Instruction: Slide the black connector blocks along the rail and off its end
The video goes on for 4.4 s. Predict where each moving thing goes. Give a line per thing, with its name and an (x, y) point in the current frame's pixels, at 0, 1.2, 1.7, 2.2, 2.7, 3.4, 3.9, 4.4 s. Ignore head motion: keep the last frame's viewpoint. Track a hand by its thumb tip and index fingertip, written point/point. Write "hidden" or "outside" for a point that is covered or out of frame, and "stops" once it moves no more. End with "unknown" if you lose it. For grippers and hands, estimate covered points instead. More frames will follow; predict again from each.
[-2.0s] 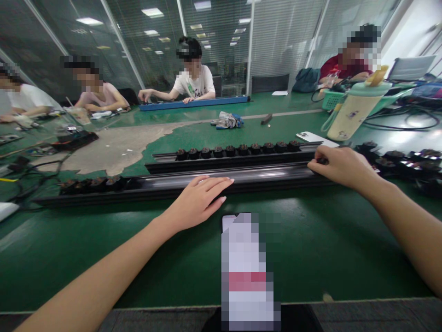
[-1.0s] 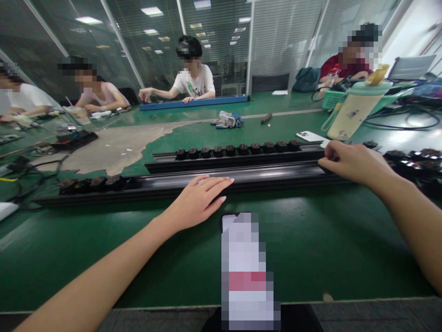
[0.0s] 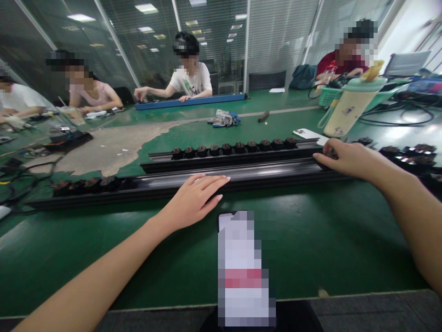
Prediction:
black connector block: (333, 154) (347, 153) (352, 154) (358, 153) (359, 153) (363, 153) (365, 154) hidden
right hand: (313, 156)/(327, 156) (328, 155)/(342, 160) (331, 154)/(346, 161) (339, 154)/(355, 162) (340, 154)/(358, 161) (343, 153)/(361, 159) (347, 156)/(363, 161) (344, 153)/(360, 161)

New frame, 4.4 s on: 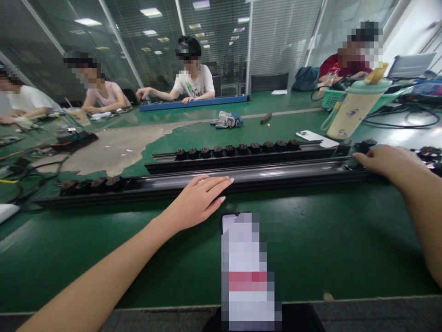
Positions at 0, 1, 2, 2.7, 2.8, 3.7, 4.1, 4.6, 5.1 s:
left hand: (224, 199)/(234, 183) (153, 165)/(129, 175) (142, 172)/(108, 175) (145, 176)/(114, 177) (148, 176)/(115, 177) (150, 180)/(119, 178) (150, 179)/(120, 177) (151, 180)/(123, 175) (153, 181)/(127, 173)
right hand: (349, 155)/(365, 163) (335, 156)/(344, 161) stops

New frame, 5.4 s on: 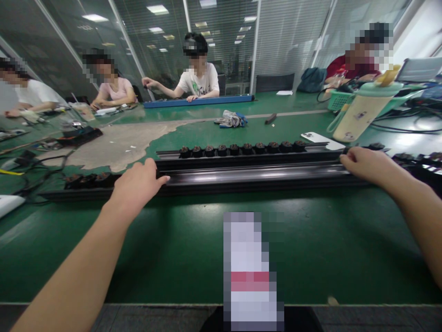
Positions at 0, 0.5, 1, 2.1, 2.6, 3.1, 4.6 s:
black connector block: hidden (158, 173) (159, 173) (162, 173) (164, 172) (165, 173) (173, 172)
left hand: (167, 176)/(153, 172) (168, 177)/(156, 175) (168, 176)/(157, 175) (173, 177)/(158, 178) (176, 176)/(163, 176) (177, 177)/(163, 175) (182, 172)/(174, 173)

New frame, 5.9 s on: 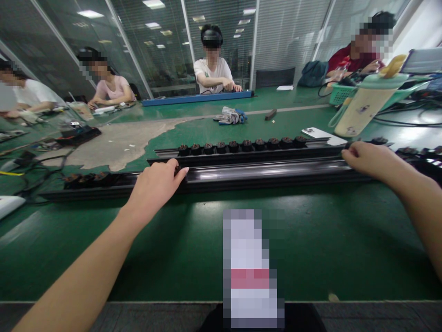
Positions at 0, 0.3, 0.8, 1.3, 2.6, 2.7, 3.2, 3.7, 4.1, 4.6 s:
black connector block: (178, 171) (179, 170) (180, 171) (183, 173) (187, 173) (187, 173) (189, 173) (192, 173) (194, 173) (197, 173)
left hand: (185, 170)/(175, 173) (187, 170)/(176, 172) (188, 170)/(177, 172) (185, 165)/(177, 172) (182, 165)/(178, 172) (184, 164)/(180, 172) (186, 165)/(183, 173) (188, 165)/(185, 173) (190, 166)/(187, 174) (193, 167)/(192, 172)

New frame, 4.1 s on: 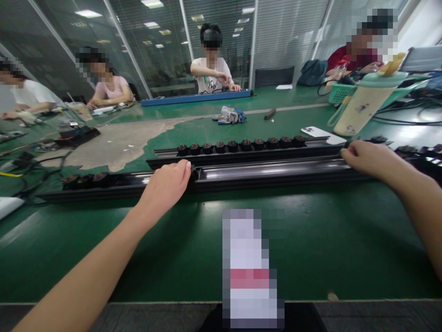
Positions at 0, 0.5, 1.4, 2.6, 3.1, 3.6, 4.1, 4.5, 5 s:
black connector block: (193, 173) (196, 173) (202, 172) (206, 172) (208, 171) (209, 170) (212, 171) stops
left hand: (189, 166)/(186, 174) (192, 167)/(191, 172) (198, 170)/(200, 167) (205, 173)/(205, 165) (205, 174)/(205, 165) (206, 176)/(207, 164) (209, 178)/(209, 164) stops

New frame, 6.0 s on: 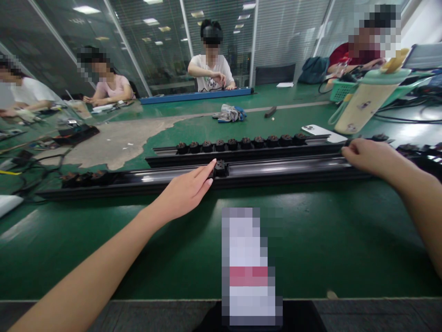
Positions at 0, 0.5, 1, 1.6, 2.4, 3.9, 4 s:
black connector block: (221, 168) (224, 168) (226, 168) (227, 168) (237, 167) (246, 167) (248, 166)
left hand: (211, 180)/(214, 161) (214, 183)/(218, 164) (216, 182)/(221, 164) (217, 182)/(221, 164) (217, 183)/(228, 175) (220, 187)/(230, 176) (220, 187)/(230, 176)
right hand: (341, 151)/(349, 157) (342, 150)/(349, 158) (343, 150)/(349, 158) (342, 151)/(350, 158) (276, 172)/(268, 165) (266, 181)/(257, 174) (267, 180)/(258, 174)

